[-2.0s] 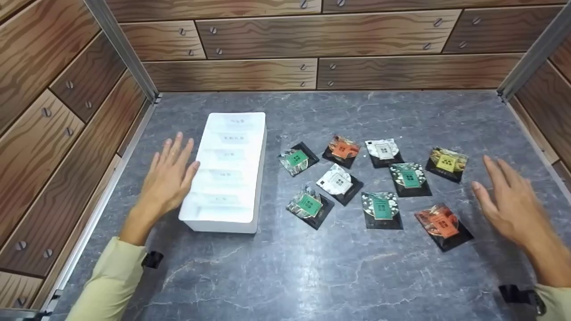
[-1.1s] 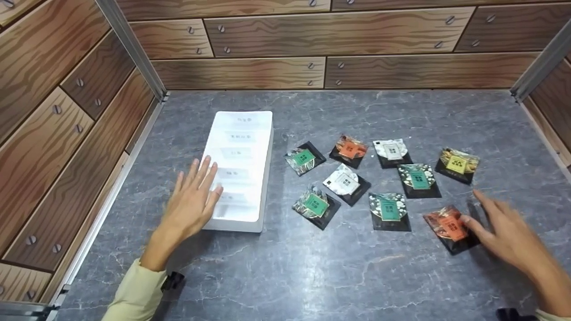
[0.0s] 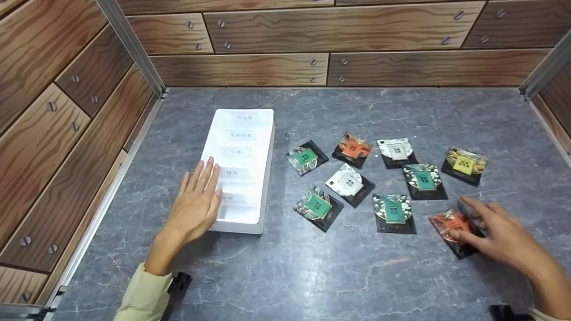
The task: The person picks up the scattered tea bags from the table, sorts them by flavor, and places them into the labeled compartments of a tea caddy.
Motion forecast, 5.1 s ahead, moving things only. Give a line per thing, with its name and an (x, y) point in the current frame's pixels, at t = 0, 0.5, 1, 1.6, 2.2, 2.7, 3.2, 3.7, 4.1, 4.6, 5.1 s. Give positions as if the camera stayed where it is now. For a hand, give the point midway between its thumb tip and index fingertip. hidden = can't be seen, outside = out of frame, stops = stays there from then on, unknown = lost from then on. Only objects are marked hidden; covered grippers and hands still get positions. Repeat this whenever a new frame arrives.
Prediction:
orange-red tea bag: (456, 232) (457, 231) (463, 224) (462, 209) (443, 189) (421, 180) (394, 169) (365, 160) (350, 154) (323, 147) (292, 166)
right hand: (459, 218) (456, 221) (459, 221) (464, 206) (449, 186) (429, 176) (404, 167) (378, 158) (363, 153) (339, 146) (312, 164)

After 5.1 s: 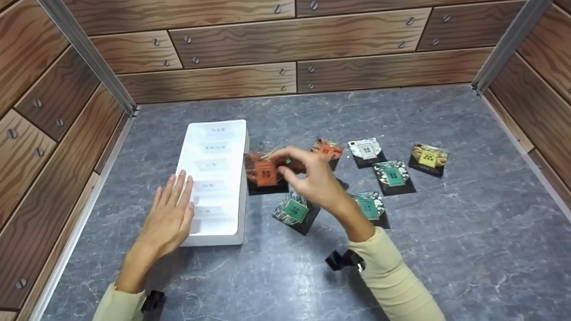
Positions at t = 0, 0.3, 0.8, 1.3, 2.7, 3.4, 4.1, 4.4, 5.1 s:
orange-red tea bag: (266, 174) (254, 179) (231, 194) (218, 200) (218, 224) stops
right hand: (284, 170) (272, 173) (251, 189) (241, 197) (240, 214) (268, 199) (293, 206) (297, 213) (304, 208)

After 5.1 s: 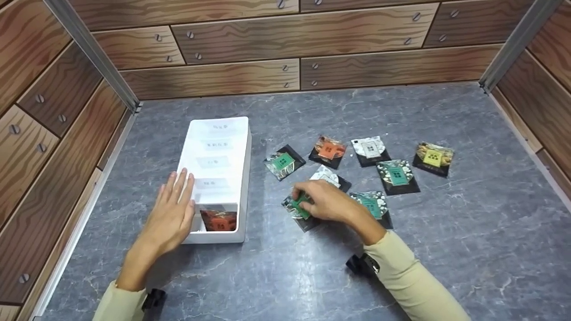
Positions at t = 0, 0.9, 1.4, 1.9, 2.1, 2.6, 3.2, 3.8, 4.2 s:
green tea bag: (302, 209) (305, 193) (297, 180) (279, 176) (270, 175) (256, 170) (237, 167) (226, 174) (220, 177)
right hand: (306, 206) (311, 189) (308, 179) (291, 175) (283, 173) (271, 167) (256, 166) (245, 172) (240, 176)

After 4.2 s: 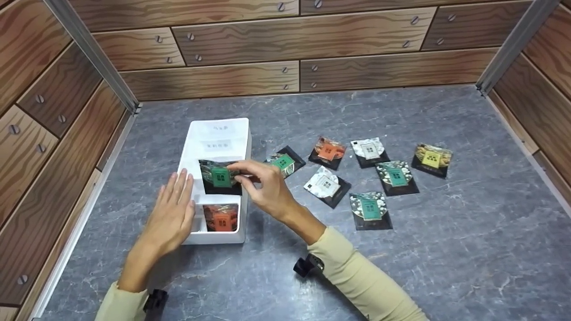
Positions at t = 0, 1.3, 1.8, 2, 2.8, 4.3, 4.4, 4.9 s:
green tea bag: (220, 177) (218, 194) (224, 192) stops
right hand: (240, 177) (240, 192) (249, 185) (255, 182) (302, 149) (333, 158) stops

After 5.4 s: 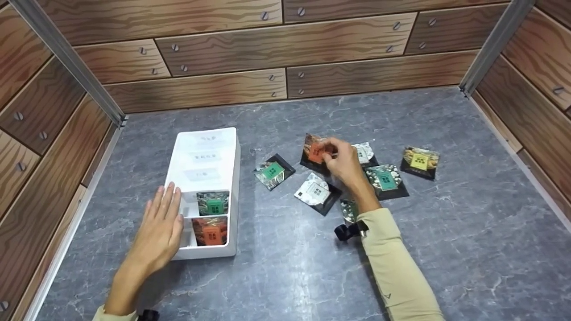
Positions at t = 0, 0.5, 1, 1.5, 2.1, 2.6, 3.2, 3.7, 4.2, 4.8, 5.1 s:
orange-red tea bag: (317, 154) (319, 148) (307, 144) (302, 144) (278, 150) (256, 164) (228, 189) (211, 205) (203, 209) (205, 232) (207, 233)
right hand: (329, 156) (330, 149) (320, 146) (315, 144) (292, 152) (272, 164) (247, 187) (229, 202) (222, 209) (223, 220) (229, 211)

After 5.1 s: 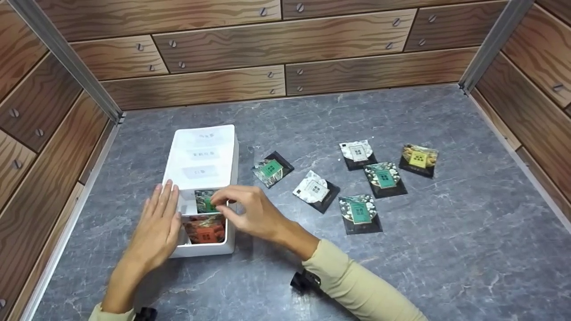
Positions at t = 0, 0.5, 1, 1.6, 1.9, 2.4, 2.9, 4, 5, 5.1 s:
white tea bag: (316, 191) (316, 191) (316, 191) (316, 191) (316, 191) (313, 190) (311, 186) (302, 166) (273, 165) (271, 164)
right hand: (227, 209) (251, 181) (275, 170) (298, 168) (308, 178) (315, 190) (318, 184) (309, 165) (287, 162) (285, 160)

